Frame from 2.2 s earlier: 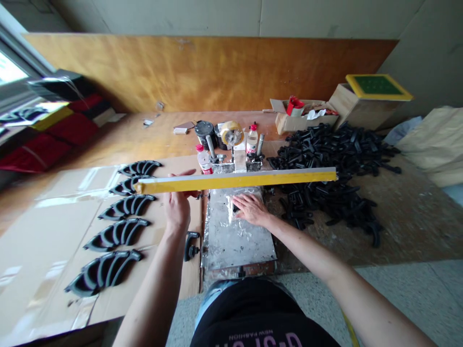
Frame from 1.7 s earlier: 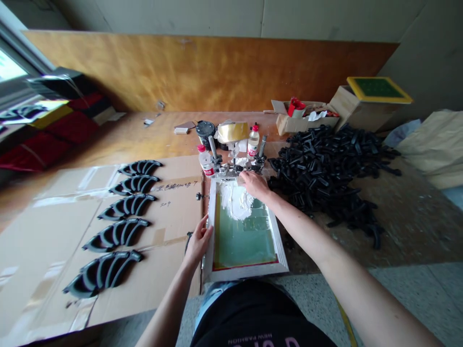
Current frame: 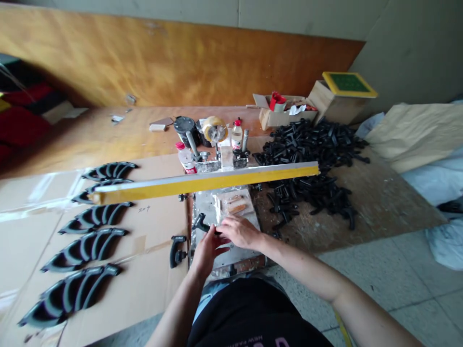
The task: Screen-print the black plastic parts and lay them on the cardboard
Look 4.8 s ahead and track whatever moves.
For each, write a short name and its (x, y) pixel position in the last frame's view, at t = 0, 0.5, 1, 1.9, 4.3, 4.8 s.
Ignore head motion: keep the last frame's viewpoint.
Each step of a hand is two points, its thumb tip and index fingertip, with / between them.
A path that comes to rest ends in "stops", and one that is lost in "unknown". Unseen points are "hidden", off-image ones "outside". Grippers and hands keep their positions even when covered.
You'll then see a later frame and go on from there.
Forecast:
screen-printing frame with green mesh: (217, 180) (217, 180) (217, 180) (230, 220) (213, 178) (222, 175)
black curved plastic part: (203, 225) (187, 239) (170, 252) stops
black curved plastic part: hidden (295, 193) (240, 200) hidden hidden hidden
black curved plastic part: hidden hidden hidden hidden (288, 194) (227, 204)
right hand: (227, 222)/(223, 222) (295, 194)/(296, 190) (241, 205)/(239, 201) (253, 175)/(252, 168) (293, 197)/(289, 189) (227, 209)/(224, 208)

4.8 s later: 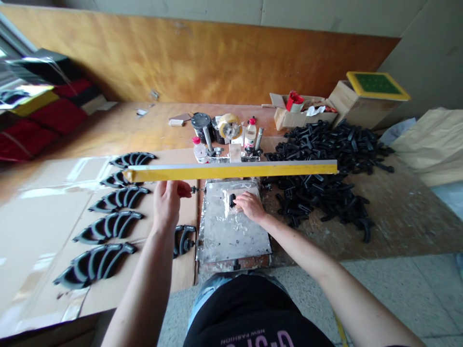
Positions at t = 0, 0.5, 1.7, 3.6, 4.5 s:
screen-printing frame with green mesh: (233, 172) (239, 219) stops
small wooden squeegee: (235, 152) (235, 152) (235, 152) (235, 152) (226, 197)
left hand: (176, 175)/(186, 179) (200, 215)/(200, 209) (188, 198)/(198, 198) (193, 203)/(201, 203) (205, 217)/(202, 211)
right hand: (236, 205)/(233, 204) (256, 175)/(255, 165) (250, 158)/(249, 147) (266, 184)/(262, 180) (240, 200)/(236, 203)

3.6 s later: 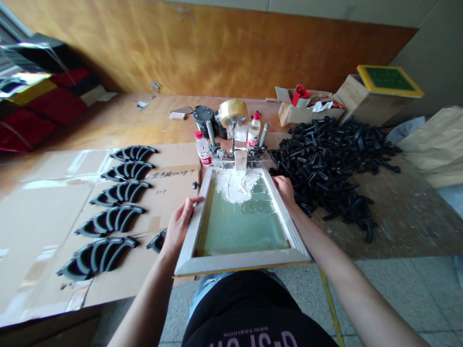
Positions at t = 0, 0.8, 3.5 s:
small wooden squeegee: (240, 159) (236, 197) (238, 169)
left hand: (195, 201)/(203, 200) (207, 214)/(204, 207) unknown
right hand: (270, 182)/(266, 178) (242, 198)/(239, 200) (245, 174)/(242, 163)

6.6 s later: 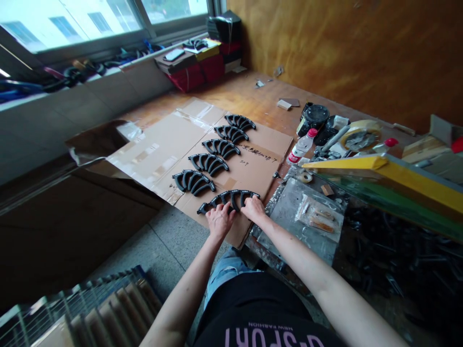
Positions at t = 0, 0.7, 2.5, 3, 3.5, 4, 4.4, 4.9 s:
screen-printing frame with green mesh: (387, 183) (387, 183) (387, 183) (387, 183) (387, 183) (343, 189) (342, 189) (300, 230)
nested row of black plastic parts: (229, 200) (229, 195) (275, 134) stops
black curved plastic part: hidden hidden hidden (241, 203) (253, 196) (257, 197) (261, 198) (268, 200)
black curved plastic part: hidden hidden hidden (363, 239) (320, 214) (317, 213) (318, 215) hidden
left hand: (233, 211)/(229, 204) (225, 203)/(228, 201) (235, 195)/(233, 194) (242, 216)/(241, 215) (255, 204)/(255, 200) (330, 163)/(331, 169) (330, 165)/(330, 169) (293, 208)/(286, 200)
right hand: (245, 208)/(246, 205) (232, 206)/(229, 204) (358, 233)/(349, 229) (362, 246)/(362, 236) (320, 222)/(317, 211) (316, 215)/(327, 202) (328, 213)/(329, 207) (375, 203)/(398, 185)

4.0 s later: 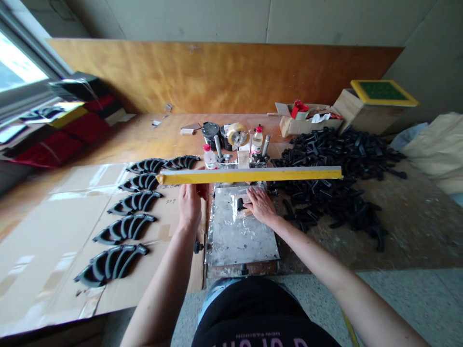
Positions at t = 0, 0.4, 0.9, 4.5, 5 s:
screen-printing frame with green mesh: (247, 175) (247, 176) (247, 223) (246, 211) (245, 222)
small wooden squeegee: (244, 160) (244, 160) (244, 160) (244, 160) (243, 196)
left hand: (193, 175)/(205, 176) (195, 176)/(205, 176) (211, 218)/(211, 212) (198, 196)/(210, 198) (217, 221)/(213, 215)
right hand: (242, 207)/(245, 192) (249, 199)/(250, 194) (263, 175)/(263, 157) unknown

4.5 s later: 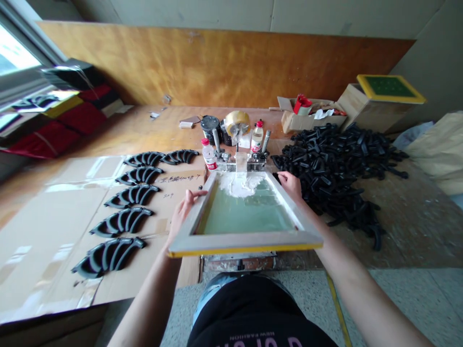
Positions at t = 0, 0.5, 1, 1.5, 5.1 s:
screen-printing frame with green mesh: (244, 207) (242, 217) (243, 217) (243, 196) (235, 181)
small wooden squeegee: (241, 162) (240, 191) (245, 204) (242, 159) (242, 159)
left hand: (194, 191)/(207, 194) (214, 217)/(210, 211) (213, 216)/(209, 210) (192, 183)/(202, 182) unknown

